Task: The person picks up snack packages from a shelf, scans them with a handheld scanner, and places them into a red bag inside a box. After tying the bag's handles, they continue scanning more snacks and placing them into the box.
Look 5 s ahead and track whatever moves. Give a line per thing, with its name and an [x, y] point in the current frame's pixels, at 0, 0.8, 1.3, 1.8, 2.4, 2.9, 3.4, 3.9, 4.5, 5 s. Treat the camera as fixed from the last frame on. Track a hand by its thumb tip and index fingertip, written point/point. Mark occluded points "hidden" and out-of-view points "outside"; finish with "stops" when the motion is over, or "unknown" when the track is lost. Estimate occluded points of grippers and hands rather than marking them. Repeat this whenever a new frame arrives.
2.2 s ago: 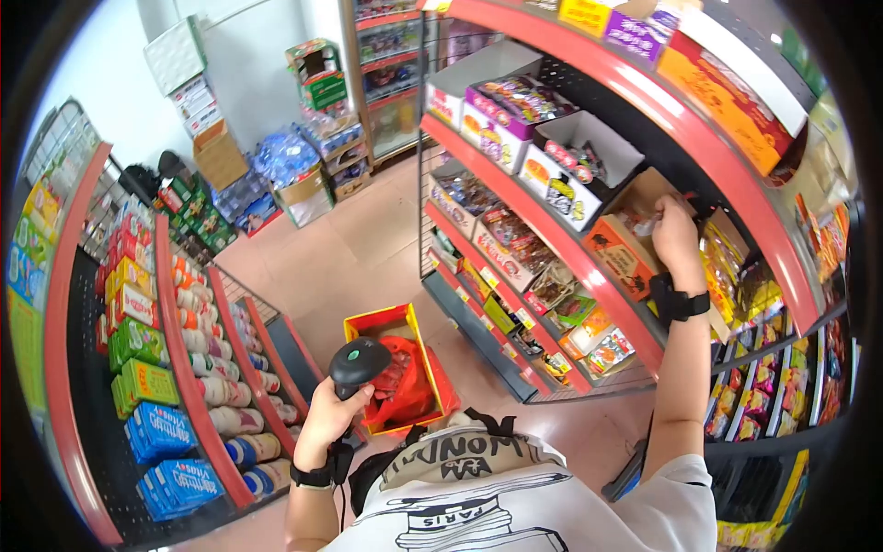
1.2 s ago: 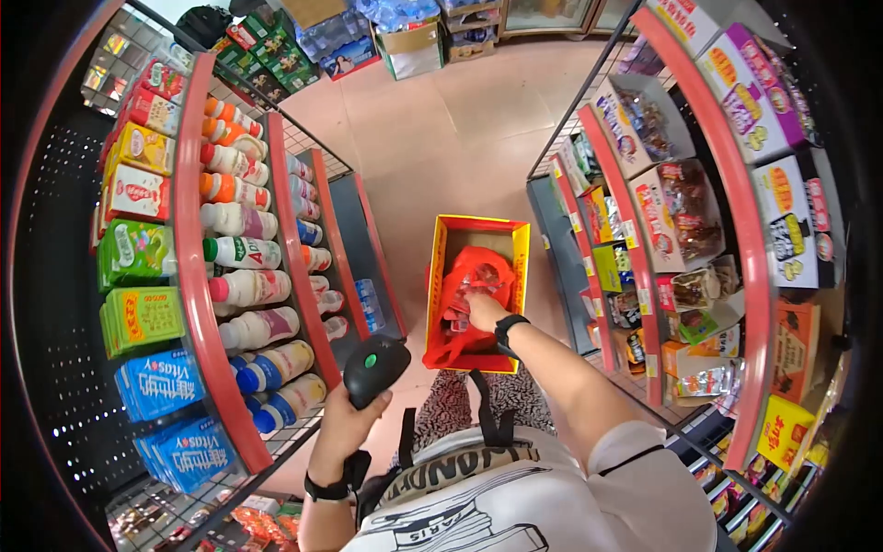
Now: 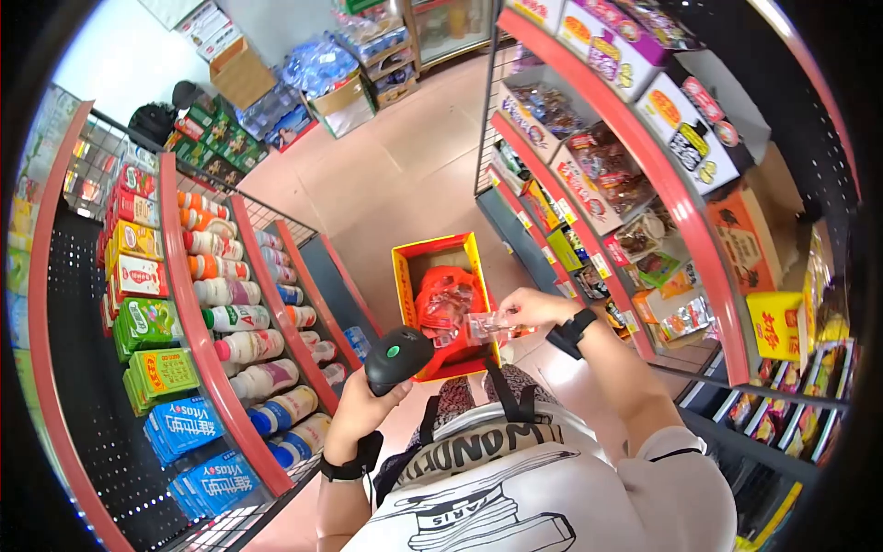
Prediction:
black handheld barcode scanner: [397, 357] [493, 373] [495, 373] [447, 352] [398, 345] [369, 395] [376, 410] [393, 372] [463, 361] [495, 380]
clear and orange snack packet: [494, 327] [569, 328] [580, 333] [811, 218] hidden hidden hidden hidden hidden hidden
clear and orange snack packet: hidden hidden hidden hidden hidden hidden [446, 312] [463, 316] [549, 334] [561, 347]
left hand: [410, 388]/[403, 377] [485, 409]/[483, 383] [489, 410]/[485, 384] [451, 387]/[446, 370] [412, 375]/[405, 364] [385, 415]/[375, 408] [391, 427]/[383, 423] [404, 397]/[396, 384] [460, 398]/[456, 368] [480, 413]/[485, 380]
right hand: [502, 325]/[500, 322] [579, 325]/[580, 322] [590, 330]/[591, 326] [806, 231]/[819, 214] [594, 257]/[586, 247] [449, 308]/[450, 310] [448, 299]/[451, 298] [461, 317]/[453, 294] [549, 339]/[511, 318] [564, 352]/[530, 337]

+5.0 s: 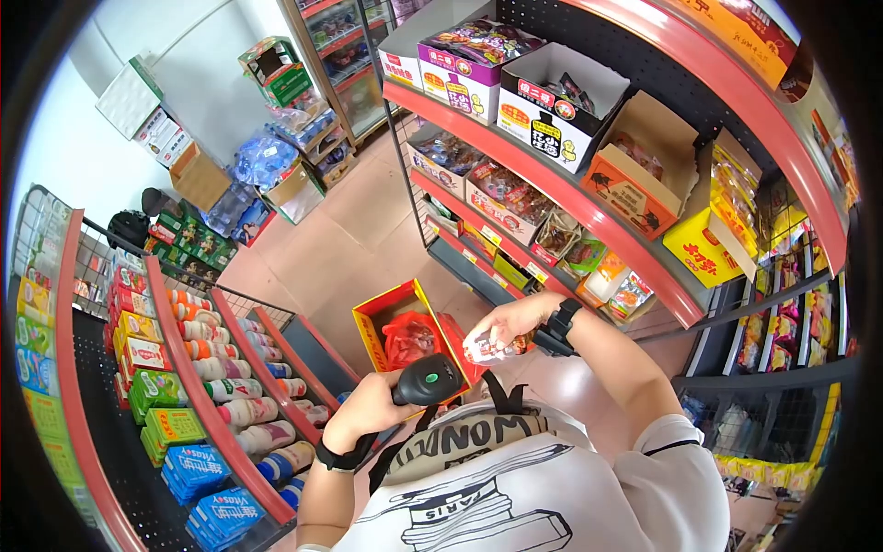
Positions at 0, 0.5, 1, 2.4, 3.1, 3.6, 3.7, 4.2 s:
black handheld barcode scanner: [429, 381] [418, 369] [407, 390] [374, 451] [373, 444] [381, 421] [391, 427] [404, 441]
clear and orange snack packet: [495, 346] [500, 304] [651, 151] hidden hidden hidden hidden hidden
clear and orange snack packet: hidden hidden hidden hidden [393, 354] [454, 371] [462, 372] [464, 390]
left hand: [423, 410]/[422, 383] [422, 398]/[413, 370] [417, 416]/[408, 400] [385, 464]/[378, 458] [383, 458]/[376, 453] [388, 444]/[378, 424] [395, 450]/[385, 428] [402, 467]/[396, 445]
right hand: [499, 350]/[466, 346] [511, 312]/[487, 296] [672, 150]/[662, 131] [422, 355]/[422, 352] [393, 356]/[396, 351] [456, 370]/[443, 369] [462, 373]/[452, 373] [472, 391]/[460, 395]

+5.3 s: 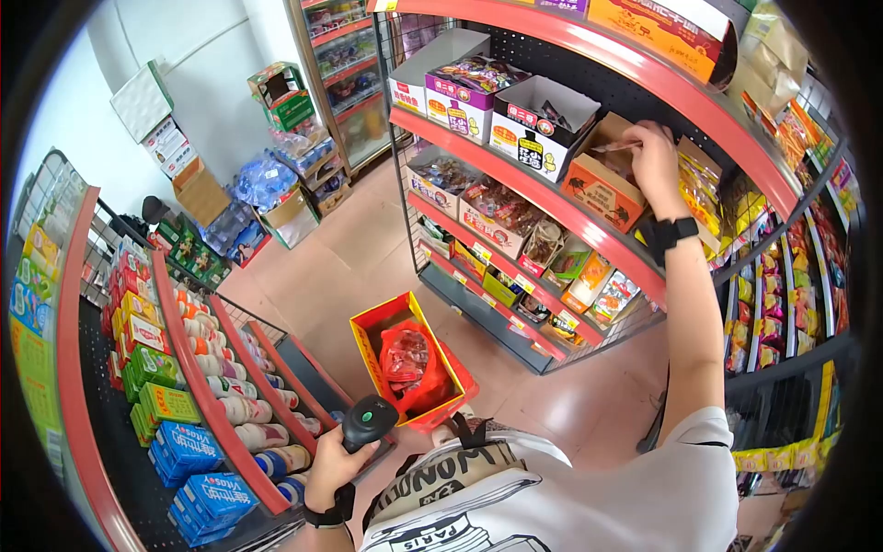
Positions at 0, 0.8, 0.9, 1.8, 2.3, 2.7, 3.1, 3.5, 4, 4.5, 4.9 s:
black handheld barcode scanner: [368, 421] [363, 421] [363, 432] [379, 439] [378, 405] [415, 399] [428, 404] [411, 401] [383, 410] [373, 401] [368, 423]
clear and orange snack packet: hidden hidden hidden [402, 370] [433, 356] [481, 351] [487, 351] [477, 346] [638, 129] hidden hidden
left hand: [376, 445]/[368, 431] [376, 438]/[365, 427] [377, 447]/[367, 439] [391, 450]/[382, 447] [392, 426]/[380, 413] [419, 422]/[408, 408] [431, 426]/[420, 411] [422, 426]/[411, 409] [392, 433]/[385, 418] [379, 426]/[373, 413] [381, 440]/[373, 432]
right hand: [635, 147]/[627, 138] [424, 357]/[419, 359] [415, 362]/[414, 362] [410, 372]/[410, 372] [428, 350]/[424, 354] [470, 352]/[459, 362] [481, 350]/[469, 359] [475, 343]/[454, 339] [633, 131]/[648, 114] [502, 229]/[493, 222] [414, 361]/[409, 361]

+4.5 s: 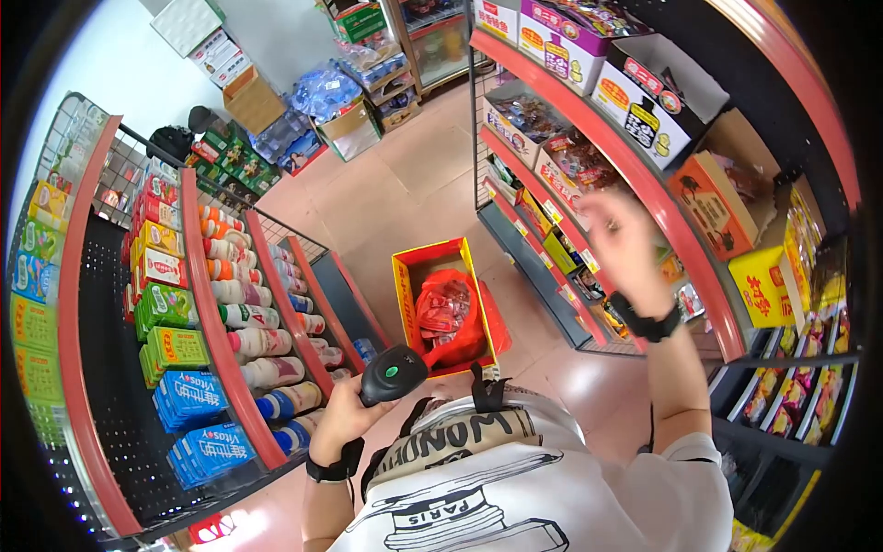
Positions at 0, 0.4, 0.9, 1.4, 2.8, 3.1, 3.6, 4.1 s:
black handheld barcode scanner: [393, 375] [383, 394] [394, 433] [391, 430] [417, 370] [428, 361] [440, 359] [448, 364]
clear and orange snack packet: hidden hidden hidden [444, 323] [542, 284] [536, 278] stops
left hand: [394, 404]/[390, 388] [393, 418]/[386, 405] [405, 449]/[395, 442] [400, 446]/[391, 439] [422, 399]/[416, 379] [434, 391]/[430, 374] [448, 391]/[441, 373] [452, 395]/[446, 373]
right hand: [593, 218]/[584, 205] [452, 316]/[446, 314] [445, 303]/[450, 294] [447, 331]/[451, 321] [542, 266]/[525, 265] [545, 269]/[516, 263] [540, 275]/[513, 262] [536, 282]/[509, 269]

